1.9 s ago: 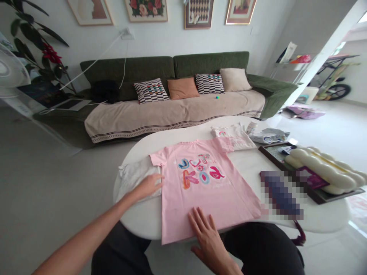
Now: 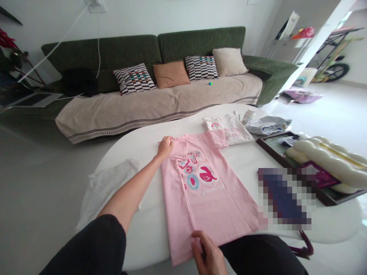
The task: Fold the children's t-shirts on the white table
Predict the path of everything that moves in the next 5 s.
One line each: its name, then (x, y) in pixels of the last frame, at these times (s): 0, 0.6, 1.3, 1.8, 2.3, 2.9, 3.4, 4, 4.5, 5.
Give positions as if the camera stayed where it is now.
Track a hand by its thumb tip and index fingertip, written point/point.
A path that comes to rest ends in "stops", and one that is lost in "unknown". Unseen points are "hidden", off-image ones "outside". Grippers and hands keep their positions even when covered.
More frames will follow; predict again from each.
pink printed t-shirt: (204, 191) (204, 187) (204, 191) (208, 190) (192, 193) (189, 194) (189, 191) (188, 194) (189, 198) (185, 208)
left hand: (174, 142)/(175, 138) (179, 155)/(177, 147) (202, 152)/(199, 148) (215, 138)/(214, 139) (179, 151)/(175, 145) (197, 150)/(194, 142) (197, 145)/(191, 136) (193, 149)/(188, 140) outside/(189, 236) (156, 259)/(181, 254)
right hand: (195, 242)/(192, 238) (177, 239)/(173, 215) (247, 198)/(248, 190) (253, 207)/(250, 209) (225, 239)/(207, 215) (211, 200)/(205, 186) (203, 199)/(201, 182) (202, 203)/(202, 185) (205, 218)/(199, 199) (234, 244)/(209, 241)

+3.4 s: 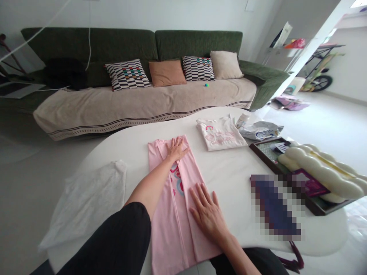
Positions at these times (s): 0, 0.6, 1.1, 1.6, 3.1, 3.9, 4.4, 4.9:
pink printed t-shirt: (178, 199) (177, 201) (177, 203) (174, 214) (175, 180) (175, 181) (172, 185) (175, 216)
left hand: (189, 148)/(183, 138) (185, 152)/(180, 143) outside/(175, 252) outside/(165, 274) (159, 163)/(158, 151) (176, 175)/(174, 160) (171, 184)/(165, 167) (154, 214)/(153, 195)
right hand: (193, 208)/(191, 190) (192, 213)/(192, 193) (194, 230)/(189, 209) (223, 260)/(197, 258) (192, 166)/(192, 165) (180, 175)/(183, 161) (176, 183)/(179, 167) outside/(158, 242)

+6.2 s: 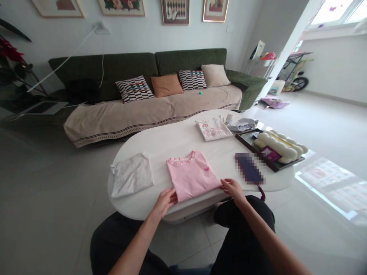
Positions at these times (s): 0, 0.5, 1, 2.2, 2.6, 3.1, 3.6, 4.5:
pink printed t-shirt: (193, 176) (194, 174) (215, 117) (215, 128) stops
light grey-white t-shirt: (131, 175) (131, 175) (131, 175) (133, 174) (166, 196) (163, 192) (160, 210) (154, 121)
left hand: (175, 191)/(176, 192) (183, 187)/(180, 180) (200, 117)/(201, 115) (130, 178)/(124, 174) (159, 185)/(160, 173) (149, 211)/(164, 203) (117, 258)/(135, 248) (88, 91)/(87, 99)
right hand: (220, 181)/(222, 182) (215, 175)/(215, 174) unknown

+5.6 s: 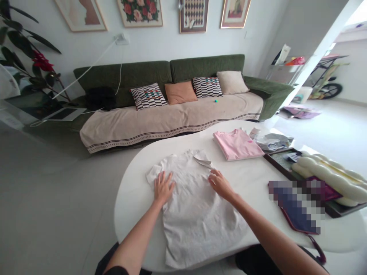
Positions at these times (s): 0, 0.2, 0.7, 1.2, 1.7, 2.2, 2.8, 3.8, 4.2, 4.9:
light grey-white t-shirt: (194, 206) (196, 200) (194, 202) (195, 200) (197, 196) (197, 198) (198, 197) (201, 200) (198, 200) (197, 200)
left hand: (173, 182)/(172, 173) (173, 183)/(171, 173) (172, 182)/(170, 172) (172, 172)/(168, 169) (178, 161)/(173, 153) (179, 163)/(176, 154) unknown
right hand: (211, 180)/(208, 181) (207, 166)/(205, 168) (196, 164)/(194, 158) (198, 161)/(200, 153) (198, 161)/(200, 153) (198, 160)/(201, 152) (199, 164)/(200, 154) outside/(174, 249) outside/(173, 261) (173, 268)/(173, 273)

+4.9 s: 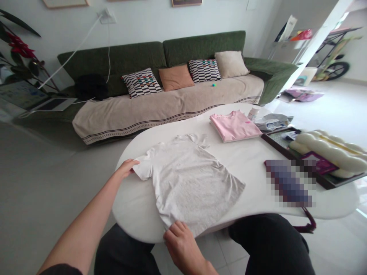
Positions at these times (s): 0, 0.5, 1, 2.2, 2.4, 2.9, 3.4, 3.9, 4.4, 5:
light grey-white t-shirt: (192, 180) (198, 177) (201, 177) (198, 174) (198, 174) (200, 181) (202, 182) (191, 183) stops
left hand: (141, 163)/(140, 162) (157, 142)/(156, 140) (168, 139)/(167, 136) (175, 156)/(173, 150) (176, 157)/(174, 149) (195, 146)/(194, 144) (199, 139)/(200, 138) (169, 147)/(170, 147) (163, 147)/(158, 143) (178, 135)/(177, 136)
right hand: (167, 241)/(167, 246) (203, 207)/(204, 211) (204, 208)/(206, 201) (192, 216)/(188, 195) (188, 219)/(185, 197) (236, 184)/(239, 173) (235, 181)/(233, 179) (222, 207)/(207, 194) (219, 209)/(207, 197) (216, 209)/(207, 199)

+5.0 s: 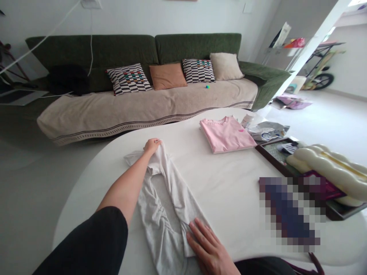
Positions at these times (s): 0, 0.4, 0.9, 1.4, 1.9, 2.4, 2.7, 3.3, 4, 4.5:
light grey-white t-shirt: (166, 206) (165, 207) (167, 210) (165, 217) (164, 221) outside (167, 216) (170, 210) (171, 206) (156, 179)
left hand: (162, 142)/(160, 144) (163, 145)/(163, 140) (175, 163)/(170, 152) (182, 187)/(173, 169) outside/(181, 270) outside (150, 185)/(152, 185) (147, 184)/(147, 175) (148, 183)/(145, 174) (129, 180)/(128, 165)
right hand: (198, 253)/(185, 237) (195, 240)/(183, 223) (177, 221)/(179, 196) outside/(189, 234) outside/(187, 257) outside (181, 186)/(182, 186) (187, 182)/(189, 171) (185, 186)/(188, 173) (182, 168)/(183, 159)

